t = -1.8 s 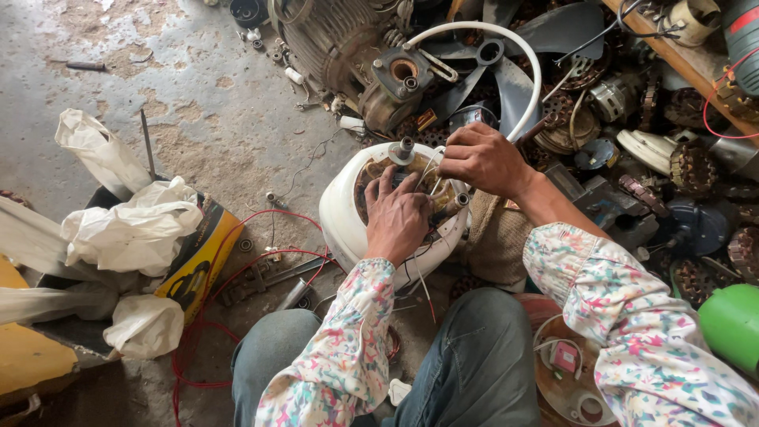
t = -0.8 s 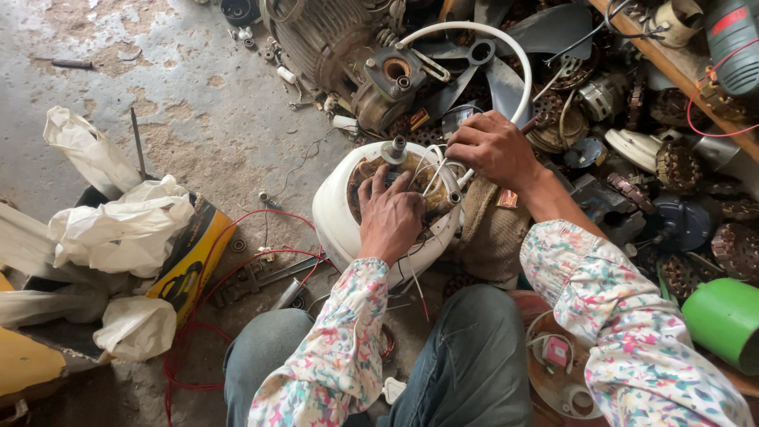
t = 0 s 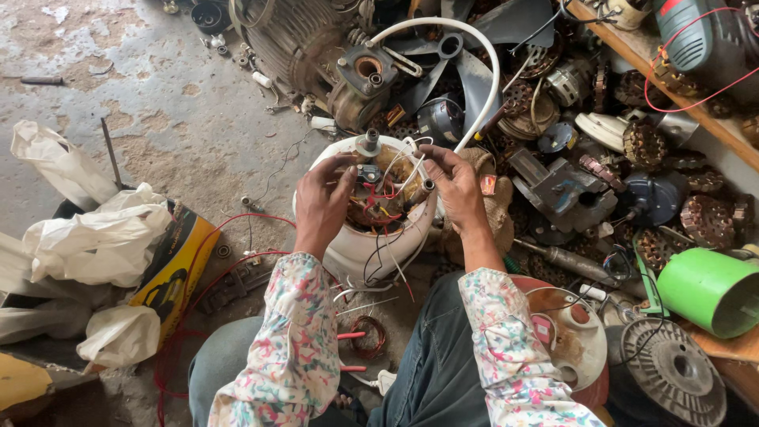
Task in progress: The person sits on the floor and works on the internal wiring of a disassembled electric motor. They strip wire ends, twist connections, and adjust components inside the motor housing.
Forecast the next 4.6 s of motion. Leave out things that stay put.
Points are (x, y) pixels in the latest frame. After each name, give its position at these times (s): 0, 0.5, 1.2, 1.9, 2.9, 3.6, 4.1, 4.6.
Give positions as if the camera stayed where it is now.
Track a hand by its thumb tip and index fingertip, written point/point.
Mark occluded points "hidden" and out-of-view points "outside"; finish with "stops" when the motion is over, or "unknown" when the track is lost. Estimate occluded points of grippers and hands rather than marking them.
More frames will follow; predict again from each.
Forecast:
white power cord: (412, 164) (397, 173) (412, 167) stops
left hand: (353, 168)/(354, 158) (355, 164)/(361, 159) (337, 190)/(348, 154) (326, 191)/(334, 162) (316, 188)/(321, 160) (392, 224)/(400, 203) (395, 264)/(409, 236) (391, 268)/(406, 238)
right hand: (425, 162)/(421, 150) (393, 202)/(395, 182) (426, 190)/(427, 179) (383, 217)/(384, 205) (389, 205)/(392, 197) (416, 262)/(417, 252) (418, 272)/(417, 262) (410, 287)/(412, 276)

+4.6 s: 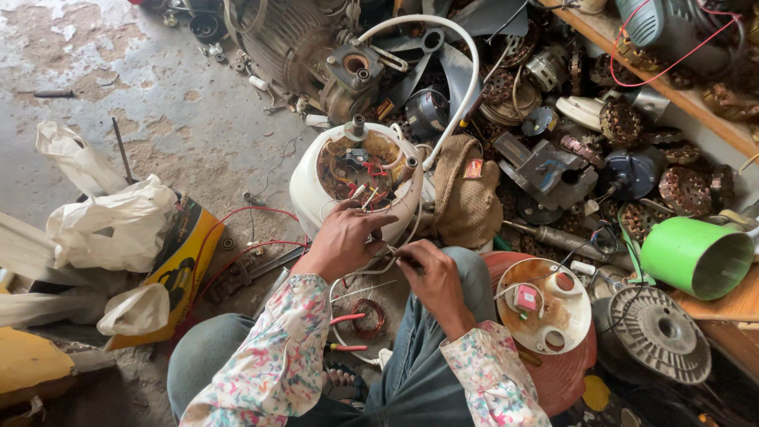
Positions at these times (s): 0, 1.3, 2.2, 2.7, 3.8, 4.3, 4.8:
thin white lead wire: (389, 248) (375, 200) (374, 214) (377, 212) (377, 215) (379, 210) (375, 217)
left hand: (380, 245)/(393, 216) (373, 202)/(376, 192) (364, 216)/(376, 201) stops
right hand: (399, 262)/(399, 252) (390, 206)/(390, 188) (386, 209)/(387, 208) (391, 210)/(392, 195) (382, 213)/(389, 200) (394, 205)/(384, 211) (385, 212)/(391, 211)

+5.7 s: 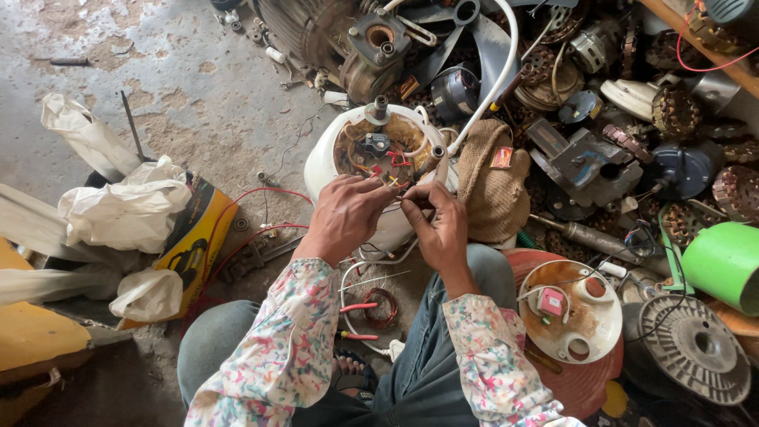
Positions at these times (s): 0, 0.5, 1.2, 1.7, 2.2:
thin black lead wire: (372, 244) (371, 244) (372, 244) (372, 245) (384, 211)
left hand: (382, 206)/(392, 193) (381, 199)/(389, 190) (382, 198)/(386, 192) (380, 206)/(389, 196) (380, 184)/(382, 180)
right hand: (408, 201)/(409, 199) (406, 202)/(419, 187) (417, 195)/(416, 187) (403, 202)/(406, 202) (345, 282)/(349, 255)

